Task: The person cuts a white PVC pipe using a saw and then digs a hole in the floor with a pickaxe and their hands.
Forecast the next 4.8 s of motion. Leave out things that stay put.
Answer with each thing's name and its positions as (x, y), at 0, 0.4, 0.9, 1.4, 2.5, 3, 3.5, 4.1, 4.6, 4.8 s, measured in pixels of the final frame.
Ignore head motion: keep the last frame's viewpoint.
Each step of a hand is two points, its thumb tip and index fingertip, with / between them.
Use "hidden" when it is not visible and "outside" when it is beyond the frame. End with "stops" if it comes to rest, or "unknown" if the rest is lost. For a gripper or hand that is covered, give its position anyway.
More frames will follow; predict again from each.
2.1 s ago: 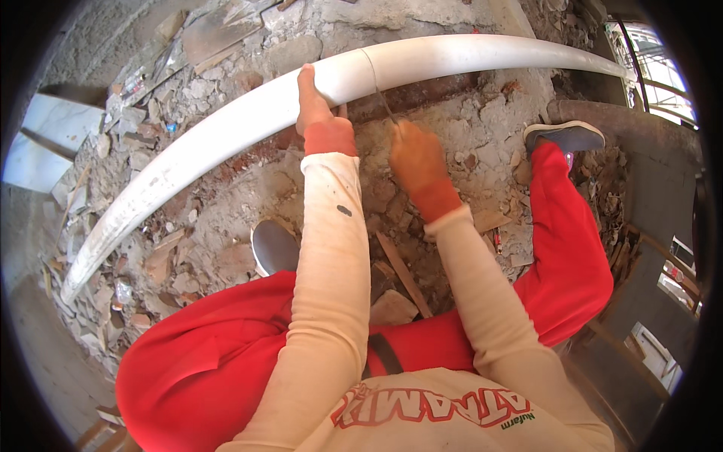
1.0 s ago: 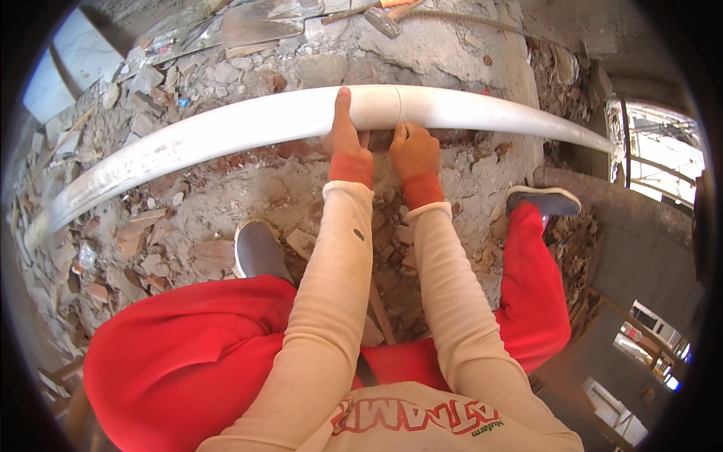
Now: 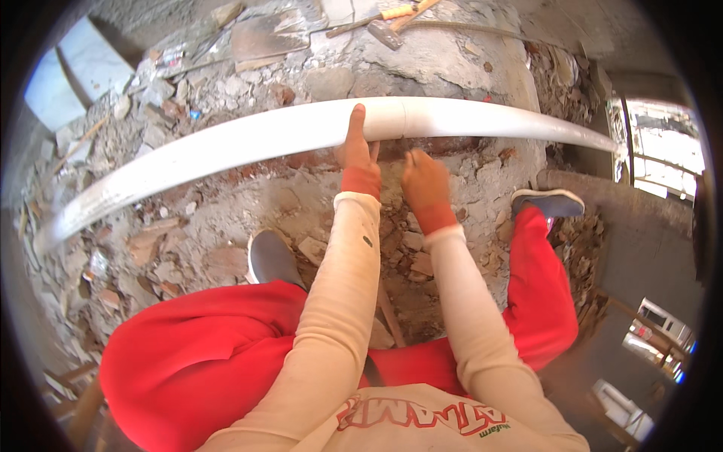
long white PVC pipe: (389, 118) (391, 117) (402, 116) (404, 118) (404, 118) (355, 115) (376, 108) (407, 113) (405, 113) (396, 118)
left hand: (357, 108)/(352, 113) (348, 107)/(357, 111) (327, 100)/(334, 103) unknown
right hand: (405, 154)/(408, 163) (396, 153)/(397, 150) (372, 144)/(382, 136) (370, 129)/(375, 130) (383, 137)/(390, 138) (392, 125)/(395, 131) (401, 125)/(403, 127) (429, 154)/(431, 157) (428, 144)/(431, 140) (420, 153)/(421, 151)

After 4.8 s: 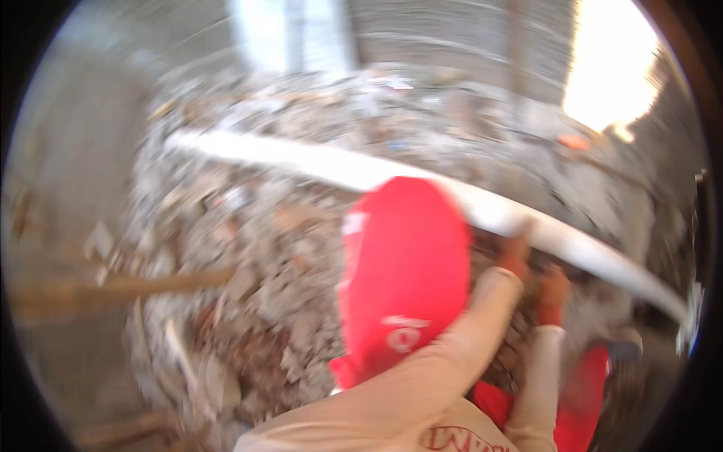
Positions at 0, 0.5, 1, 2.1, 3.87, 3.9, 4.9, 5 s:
long white PVC pipe: (544, 233) (531, 229) (531, 227) (536, 230) (533, 227) stops
thin hacksaw blade: hidden (541, 257) (543, 244) (550, 245) (543, 247) (546, 245) (540, 252) (546, 242)
left hand: (535, 224)/(527, 222) (521, 212)/(510, 211) (525, 210)/(518, 213) (532, 207)/(522, 215) stops
right hand: (549, 269)/(550, 268) (540, 273)/(538, 276) (539, 253)/(537, 257) (544, 258)/(542, 262) (537, 264)/(537, 265) (538, 263)/(538, 264) (532, 272)/(530, 274) (537, 261)/(535, 263)

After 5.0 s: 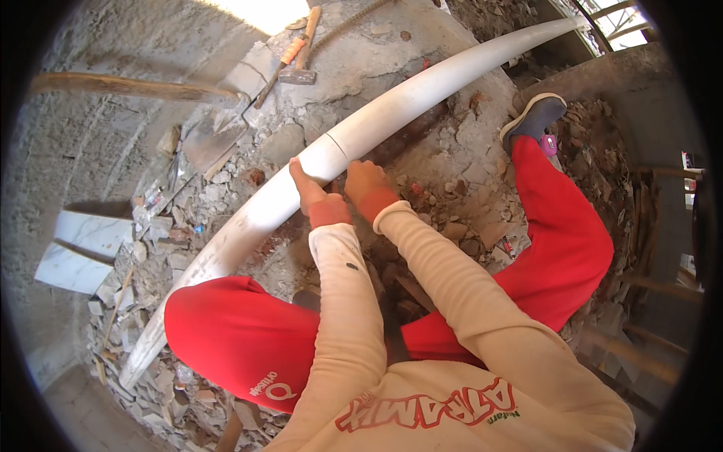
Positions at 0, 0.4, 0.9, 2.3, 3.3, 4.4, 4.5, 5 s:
long white PVC pipe: (327, 156) (327, 156) (321, 161) (319, 152) (325, 169) (309, 171) (309, 166) (312, 163)
thin hacksaw blade: (345, 156) (345, 158) (351, 179) hidden (347, 178) (332, 175) (332, 170) (334, 166)
left hand: (292, 160)/(304, 170) (289, 159)/(302, 166) (285, 163)/(298, 172) (285, 161)/(298, 155) (289, 184)/(298, 178) (275, 191)/(285, 178) (272, 188)/(282, 174) (273, 185)/(286, 172)
right hand: (356, 179)/(359, 179) (358, 180)/(359, 181) (362, 193)/(363, 192) (362, 189)/(364, 191) (352, 195)/(356, 194) (341, 193)/(343, 190) (341, 188)/(343, 187) (350, 193)/(349, 195)

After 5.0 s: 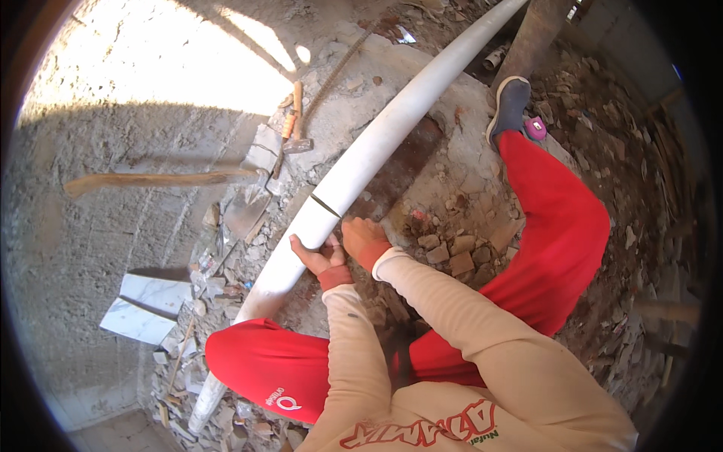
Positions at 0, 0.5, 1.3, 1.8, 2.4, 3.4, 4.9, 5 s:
long white PVC pipe: (320, 216) (316, 229) (314, 225) (313, 221) (310, 223) (302, 227) (299, 221) (299, 218)
thin hacksaw blade: (336, 214) (344, 237) (343, 233) (330, 219) (340, 230) (336, 237) (337, 234) (336, 229)
left hand: (291, 238)/(303, 226) (290, 248)/(300, 236) (286, 248)/(296, 234) (286, 245)/(297, 229) (281, 247)/(292, 231) (273, 249)/(287, 232) stops
right hand: (353, 233)/(354, 234) (360, 249)/(362, 253) (362, 250)/(363, 252) (350, 240)/(350, 239) (358, 252)/(359, 252) (358, 256)/(359, 255) (361, 250)/(364, 251) (357, 248)/(361, 246)

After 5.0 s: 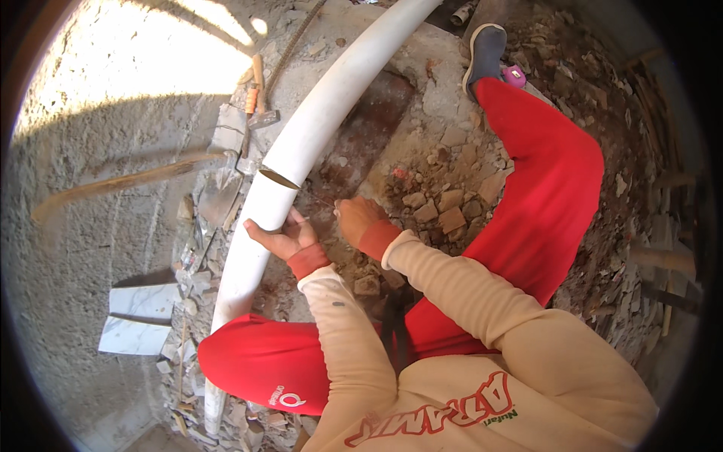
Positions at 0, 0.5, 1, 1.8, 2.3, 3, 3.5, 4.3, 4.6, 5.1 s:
thin hacksaw blade: (315, 197) (308, 194) (298, 185) (304, 193) (314, 203) (313, 202) (309, 194) (299, 182) (310, 194) (302, 188)
right hand: (340, 214)/(345, 212) (331, 209)/(333, 208) (319, 206)/(322, 205) (333, 215)/(332, 214) (338, 219)/(336, 217) (337, 217)/(336, 215) (333, 215)/(332, 213) (327, 205)/(327, 207) (332, 210)/(333, 214) (328, 207)/(329, 210)

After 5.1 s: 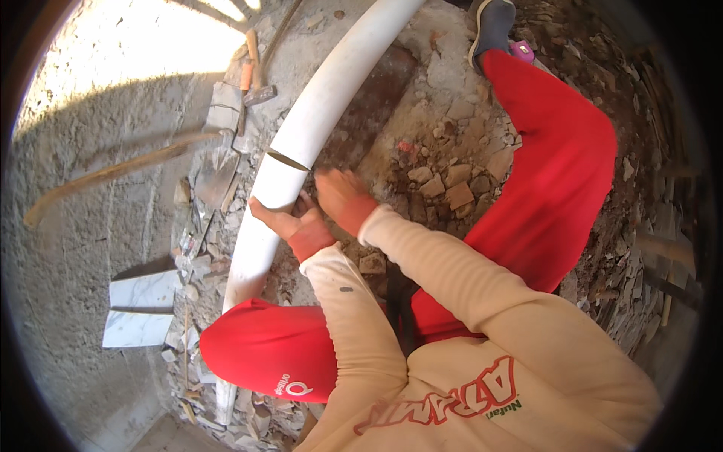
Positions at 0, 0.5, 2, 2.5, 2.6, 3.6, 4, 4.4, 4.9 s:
long white PVC pipe: (281, 173) (280, 177) (261, 165) (266, 169) (267, 170) (274, 175) (272, 170) (275, 174) (271, 180)
thin hacksaw blade: (300, 166) (317, 182) (303, 172) (315, 171) (309, 169) (288, 163) (279, 152) (290, 158) (311, 178)
left hand: (250, 200)/(269, 185) (244, 203)/(263, 188) (235, 199)/(244, 180) (236, 202)/(248, 183) (238, 202)/(250, 183) (242, 209)/(254, 187) stops
right hand: (329, 185)/(329, 188) (342, 197)/(343, 196) (334, 200)/(337, 197) (346, 201)/(348, 194) (339, 192)/(340, 182) (308, 172)/(319, 181) (314, 176)/(320, 174) (321, 180)/(326, 178) (332, 189)/(336, 189)

